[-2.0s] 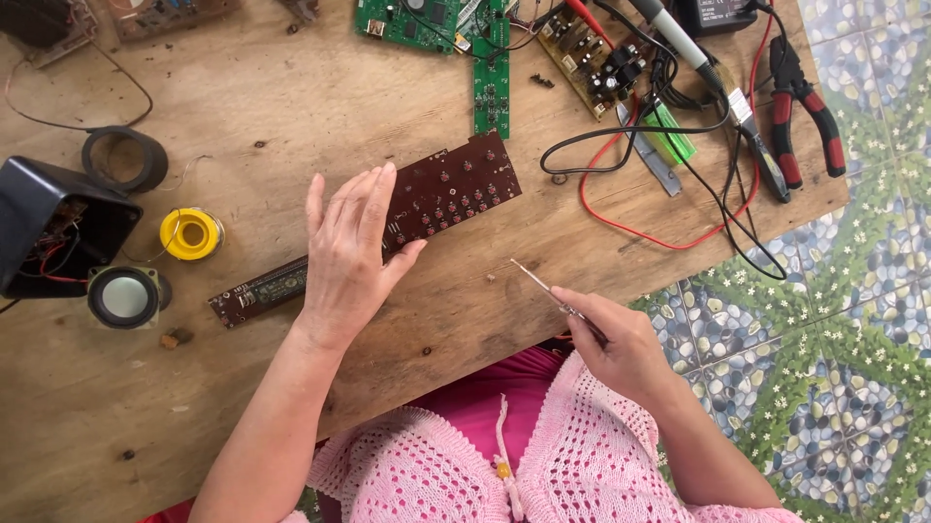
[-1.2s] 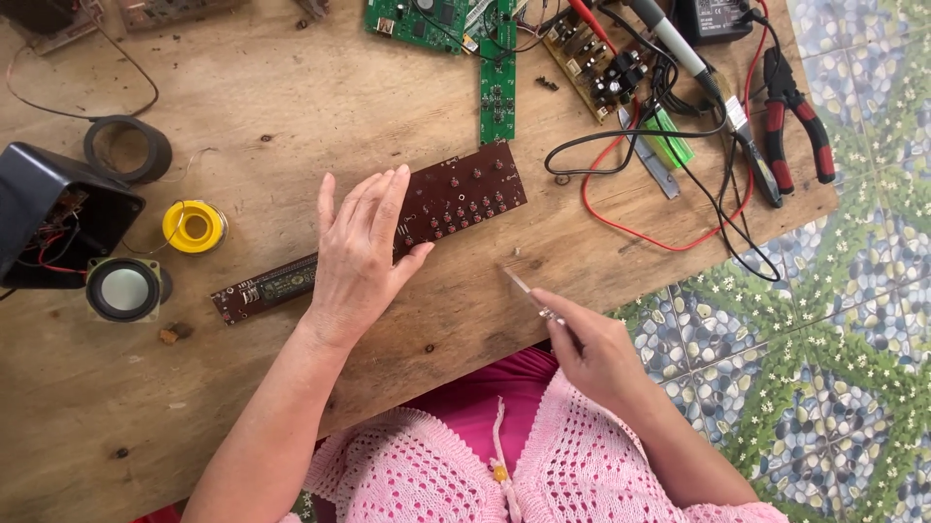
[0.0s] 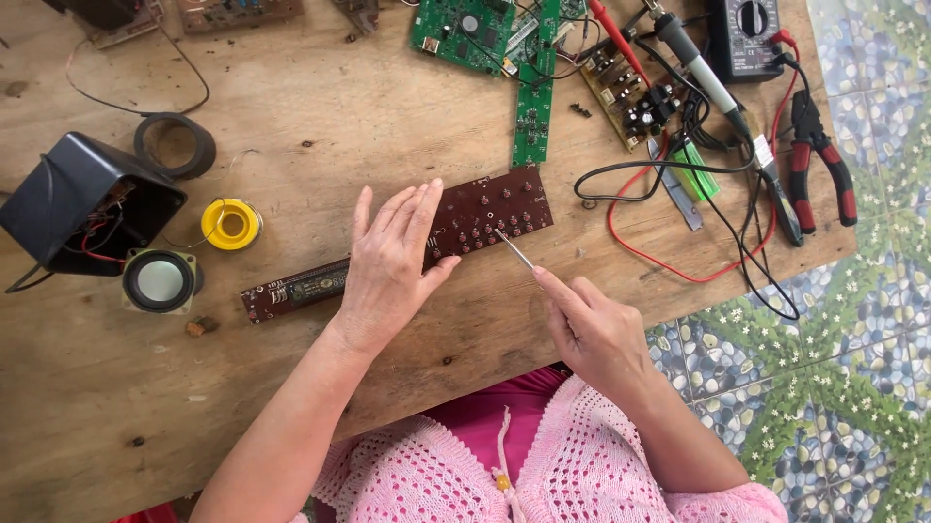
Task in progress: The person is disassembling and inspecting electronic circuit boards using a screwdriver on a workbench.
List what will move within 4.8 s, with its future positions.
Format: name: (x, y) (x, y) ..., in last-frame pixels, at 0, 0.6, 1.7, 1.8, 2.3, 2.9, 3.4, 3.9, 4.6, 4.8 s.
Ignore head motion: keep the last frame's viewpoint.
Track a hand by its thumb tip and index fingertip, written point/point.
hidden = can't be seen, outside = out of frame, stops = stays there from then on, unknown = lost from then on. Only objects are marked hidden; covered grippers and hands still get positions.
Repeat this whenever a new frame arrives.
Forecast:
long maroon circuit board with green back: (432, 235) (439, 235) (436, 235) (442, 232) (441, 240) (398, 131) (462, 339) (443, 326) (419, 298) (416, 288)
small screwdriver: (540, 273) (519, 262) (541, 268) (553, 271) (583, 285) (655, 302) (645, 298) (598, 302) (565, 302) (559, 299)
left hand: (456, 260)/(440, 182) (455, 263)/(438, 185) (435, 223)/(424, 184) (439, 213)/(432, 182) (462, 213)/(460, 206) (379, 202)/(370, 210) (415, 374)/(424, 369) (401, 360)/(405, 355) (370, 319)/(374, 314) (363, 302)/(363, 295)
right hand: (556, 301)/(533, 276) (539, 286)/(515, 264) (557, 293)/(534, 271) (569, 295)/(548, 273) (597, 306)/(579, 290) (661, 317)/(662, 295) (652, 319)/(645, 297) (610, 320)/(595, 301) (577, 319)/(560, 304) (573, 316)/(557, 300)

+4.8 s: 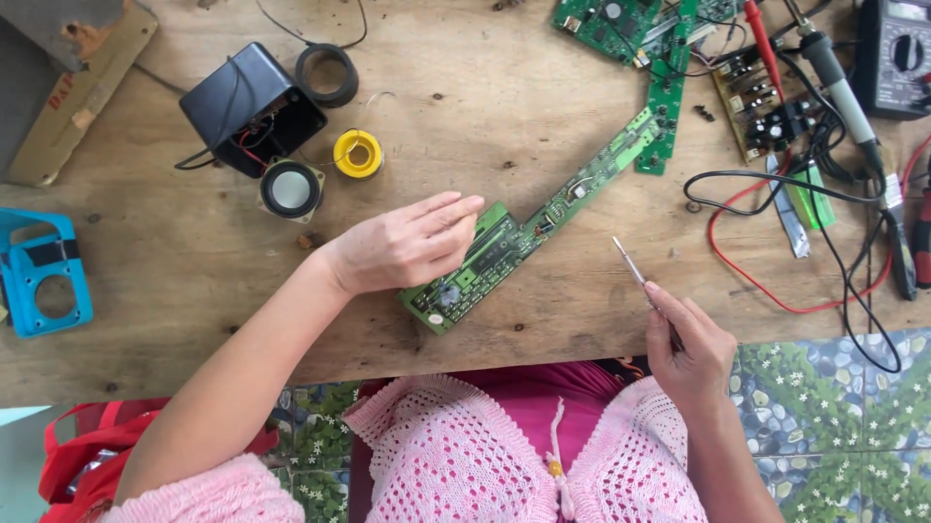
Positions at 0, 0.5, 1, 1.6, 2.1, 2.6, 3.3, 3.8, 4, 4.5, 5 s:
long maroon circuit board with green back: (514, 243) (514, 237) (485, 166) (518, 216) stops
small screwdriver: (646, 288) (641, 285) (681, 285) (642, 283) (591, 273) (535, 280) (531, 288) (535, 292) (531, 291) (525, 289) (521, 291)
left hand: (468, 240)/(468, 235) (470, 233)/(472, 230) (450, 205)/(456, 198) (509, 277)/(523, 277) (420, 263)/(398, 173) (453, 286)/(458, 198) (422, 295)/(433, 199) (449, 288)/(454, 205) (466, 274)/(468, 203) stops
right hand: (657, 307)/(645, 288) (649, 305)/(638, 286) (687, 304)/(675, 283) (652, 304)/(639, 286) (604, 296)/(587, 279) (554, 309)/(538, 289) (552, 316)/(531, 296) (555, 318)/(534, 299) (555, 317)/(532, 298) (545, 322)/(524, 297) (533, 321)/(516, 296)

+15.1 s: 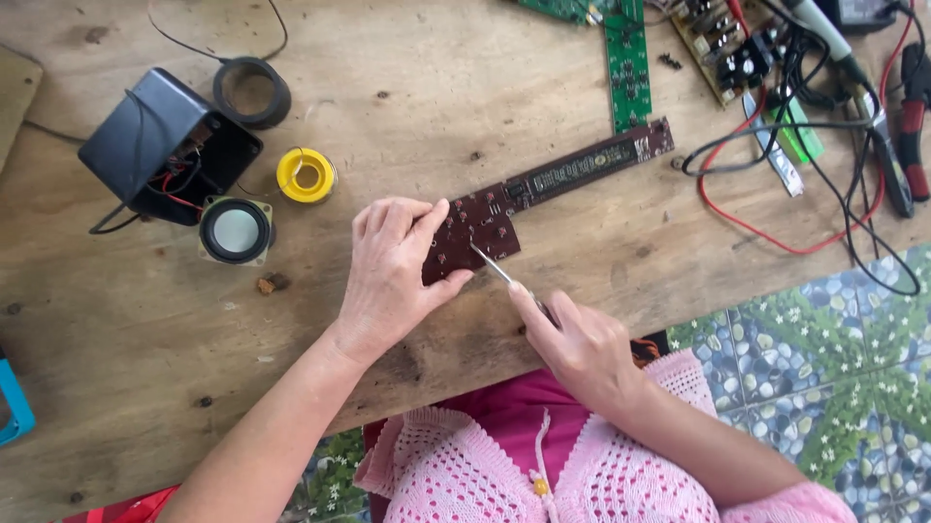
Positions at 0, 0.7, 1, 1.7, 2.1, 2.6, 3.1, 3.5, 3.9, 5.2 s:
long maroon circuit board with green back: (496, 206) (521, 176) (525, 171) (524, 164) stops
small screwdriver: (515, 286) (551, 254) (541, 239) (535, 235) (535, 236) (537, 237) (534, 223) stops
left hand: (463, 277)/(445, 205) (484, 244)/(471, 171) (498, 236)/(478, 164) (498, 232)/(482, 162) (501, 227)/(480, 160) (499, 227)/(483, 159) (497, 232)/(481, 159) stops
right hand: (537, 318)/(515, 292) (574, 281)/(550, 258) (566, 274)/(544, 240) (557, 269)/(538, 237) (562, 269)/(538, 239) (563, 264)/(536, 233) stops

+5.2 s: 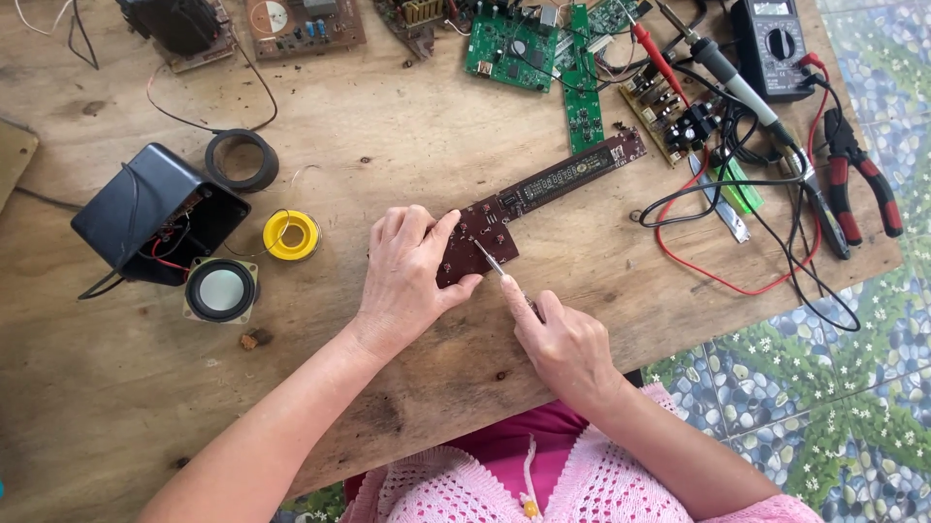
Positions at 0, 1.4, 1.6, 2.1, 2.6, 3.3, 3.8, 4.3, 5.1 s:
small screwdriver: (506, 278) (502, 275) (497, 270) (503, 278) (504, 270) (495, 275) (493, 273) (488, 279) (487, 279)
right hand: (530, 313)/(504, 284) (526, 309)/(500, 281) (520, 304)/(494, 275) (525, 306)/(499, 280) (528, 305)/(501, 278) (526, 301)/(492, 274) (526, 298)/(490, 274) (516, 311)/(487, 286) (514, 309)/(484, 281)

